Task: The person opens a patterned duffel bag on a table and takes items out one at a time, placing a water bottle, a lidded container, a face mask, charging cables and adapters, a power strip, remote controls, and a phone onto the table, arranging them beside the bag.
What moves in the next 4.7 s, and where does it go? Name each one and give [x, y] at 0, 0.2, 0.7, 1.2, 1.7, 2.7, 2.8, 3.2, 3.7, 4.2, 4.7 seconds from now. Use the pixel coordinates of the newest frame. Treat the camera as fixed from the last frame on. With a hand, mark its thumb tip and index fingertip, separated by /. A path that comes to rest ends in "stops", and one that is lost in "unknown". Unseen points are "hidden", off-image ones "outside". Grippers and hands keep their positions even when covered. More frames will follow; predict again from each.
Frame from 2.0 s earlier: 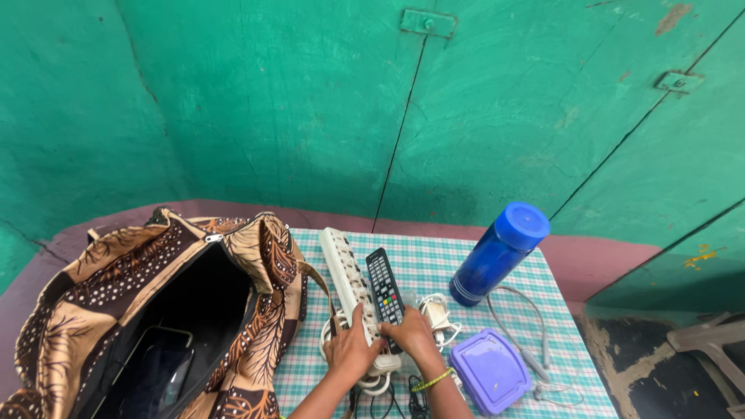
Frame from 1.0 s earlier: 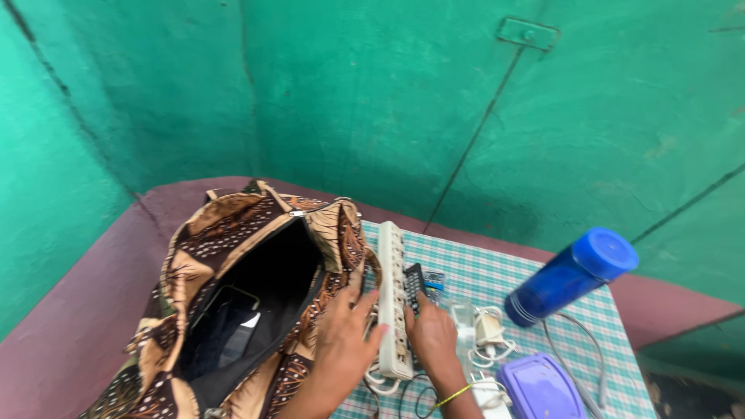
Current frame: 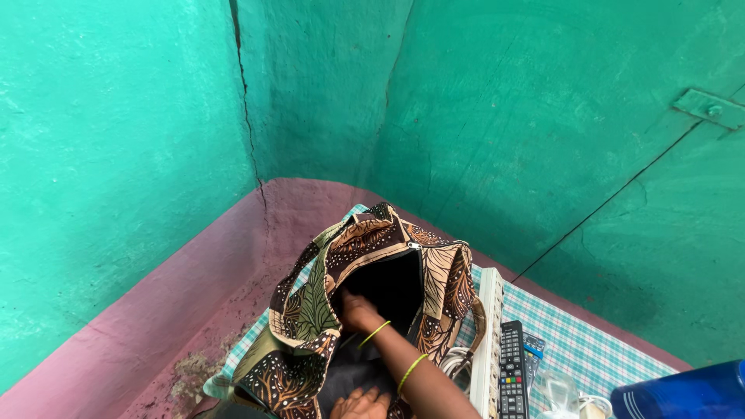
patterned brown duffel bag: [355, 314] [354, 319] [369, 292] stops
phone in pale green case: [345, 340] [349, 343] [471, 345] outside outside outside outside outside outside outside outside
dark smartphone: hidden hidden [488, 336] outside outside outside outside outside hidden hidden hidden
left hand: [392, 412]/[388, 388] [390, 414]/[386, 391] [467, 408]/[461, 351] outside/[514, 388] outside/[538, 388] outside outside outside outside outside/[514, 393] [316, 349]/[326, 330]
right hand: [333, 324]/[340, 289] [338, 327]/[349, 300] [525, 349]/[521, 332] outside outside outside outside outside outside outside [485, 374]/[483, 356]

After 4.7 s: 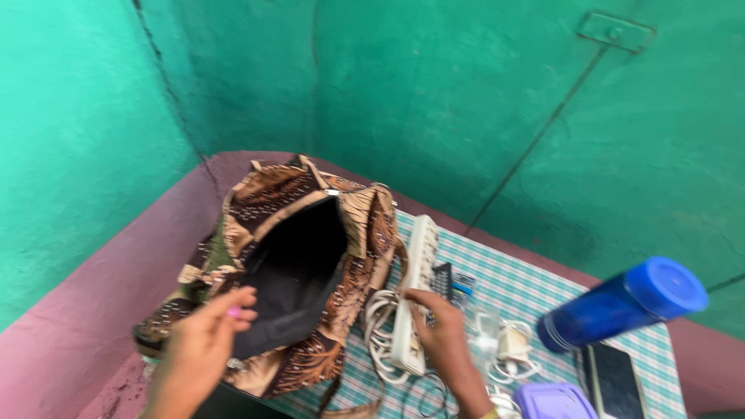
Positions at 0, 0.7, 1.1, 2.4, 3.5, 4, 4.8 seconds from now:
patterned brown duffel bag: [285, 279] [287, 276] [282, 274] [296, 268] [291, 265] [290, 266] [275, 257]
left hand: [235, 303]/[247, 286] [277, 301]/[262, 263] [279, 315]/[293, 287] [268, 205]/[260, 194] [262, 308]/[292, 267] [287, 289]/[296, 266] [296, 295]/[306, 269]
right hand: [411, 307]/[409, 291] [317, 325]/[340, 337] [307, 318]/[308, 294] [339, 323]/[331, 320] [318, 309]/[324, 311] [313, 310]/[315, 303] [338, 322]/[331, 310]

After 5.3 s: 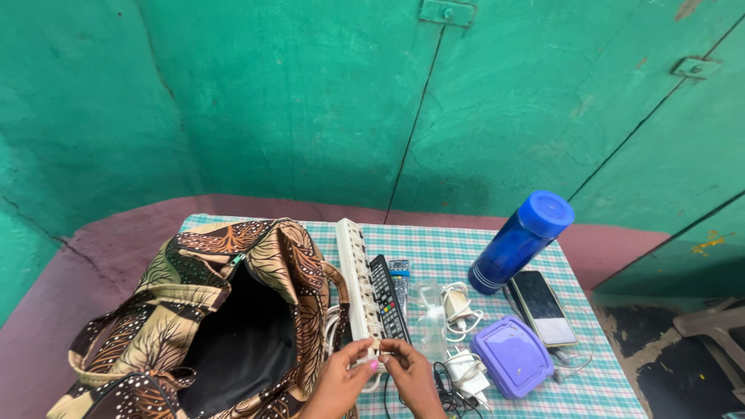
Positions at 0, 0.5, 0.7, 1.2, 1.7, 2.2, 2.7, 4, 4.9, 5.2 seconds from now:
patterned brown duffel bag: [209, 324] [209, 324] [209, 324] [209, 324] [209, 324] [209, 324] [209, 324] [209, 324] [209, 324] [200, 355]
white power strip with cord: [360, 293] [360, 292] [362, 292] [360, 293] [357, 293] [372, 289] [429, 257] [368, 281] [336, 302] [339, 319]
left hand: [375, 362]/[373, 342] [368, 352]/[352, 329] [364, 356]/[345, 330] [355, 366]/[326, 347] [345, 359]/[331, 349] [350, 330]/[340, 329] [399, 327]/[403, 317] [356, 354]/[339, 307] [254, 347]/[271, 331] [236, 347]/[243, 329]
right hand: [385, 359]/[383, 347] [375, 364]/[385, 337] [369, 362]/[386, 333] [357, 364]/[378, 332] [352, 365]/[376, 323] [380, 343]/[391, 318] [414, 358]/[446, 315] [381, 354]/[385, 299] [353, 355]/[347, 325] [390, 353]/[370, 336]

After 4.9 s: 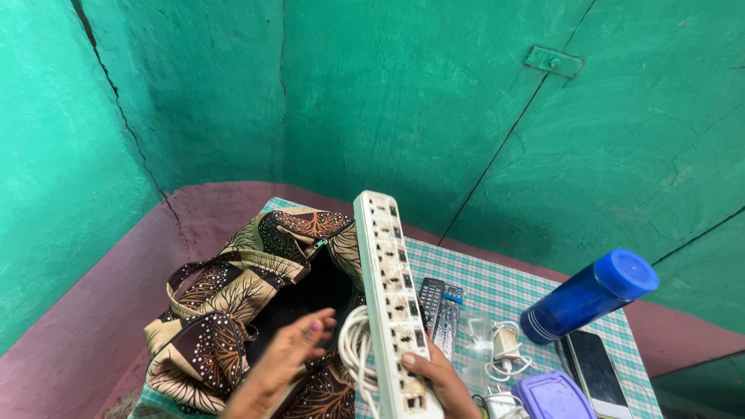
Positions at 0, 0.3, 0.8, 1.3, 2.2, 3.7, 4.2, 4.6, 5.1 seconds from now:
patterned brown duffel bag: [262, 312] [261, 319] [281, 307] [277, 310] [283, 310] [281, 314] [275, 317] stops
white power strip with cord: [393, 305] [393, 323] [375, 346] [304, 296] [290, 303] [318, 303] [298, 303] [285, 304] [279, 299]
left hand: [318, 322]/[332, 314] [292, 321]/[301, 308] [259, 263]/[262, 242] [251, 304]/[248, 300] [268, 291]/[258, 294] [269, 286]/[267, 271] [262, 273]/[254, 275] [261, 272]/[253, 272] [274, 345]/[272, 335]
right hand: [406, 357]/[401, 329] [441, 367]/[419, 347] [412, 361]/[391, 359] [293, 303]/[313, 279] [287, 307]/[288, 295] [321, 301]/[328, 281] [286, 336]/[299, 305] [276, 359]/[280, 321] [280, 352]/[286, 336]

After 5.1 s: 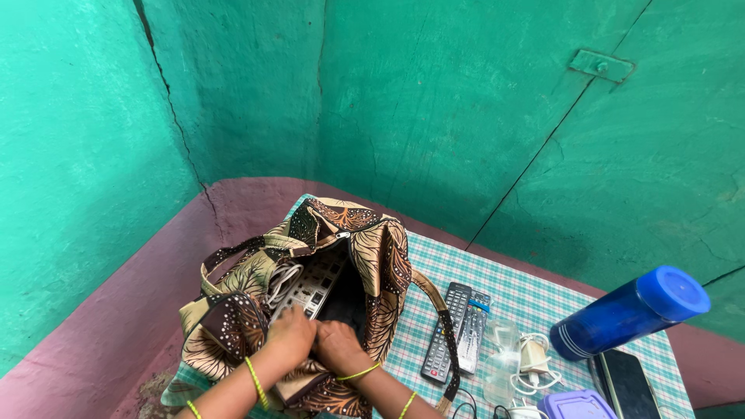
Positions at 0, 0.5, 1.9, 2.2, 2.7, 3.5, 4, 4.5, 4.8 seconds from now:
patterned brown duffel bag: [303, 308] [301, 308] [308, 292] stops
black remote with coloured buttons: [446, 333] [446, 333] [446, 333] [458, 322] [451, 329] [507, 355] [454, 334] [450, 320] [441, 317]
left hand: [303, 335]/[301, 326] [294, 371]/[302, 347] [480, 365]/[489, 356] [446, 356]/[457, 339] [456, 376]/[429, 347] [459, 387]/[465, 345] [423, 312]/[410, 250] [452, 327]/[467, 321] [441, 318]/[457, 313]
right hand: [308, 343]/[314, 328] [314, 361]/[323, 354] [524, 377]/[528, 362] [518, 387]/[520, 374] [510, 388]/[513, 376] [604, 379]/[556, 340] [525, 380]/[494, 343] [464, 393]/[463, 349] [447, 396]/[449, 345]

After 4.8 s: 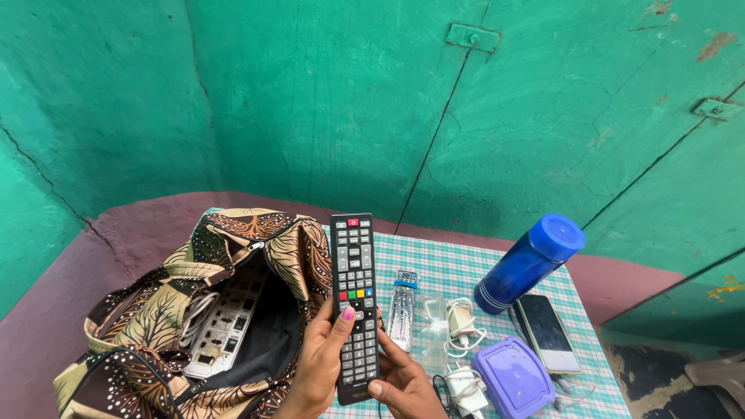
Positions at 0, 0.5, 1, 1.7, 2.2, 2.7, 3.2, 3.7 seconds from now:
black remote with coloured buttons: [355, 307] [340, 308] [338, 311] [270, 323] [271, 308] [279, 299] stops
left hand: [349, 310]/[366, 301] [332, 311]/[348, 298] [331, 313]/[348, 305] [240, 334]/[244, 324] [252, 313]/[252, 311] [271, 309]/[271, 305] [374, 320]/[369, 305] [398, 318]/[395, 307]
right hand: [372, 383]/[371, 332] [360, 375]/[375, 327] [353, 369]/[362, 331] [285, 339]/[287, 325] [269, 327]/[285, 304] [279, 337]/[274, 308] [371, 326]/[372, 305] [412, 361]/[421, 337]

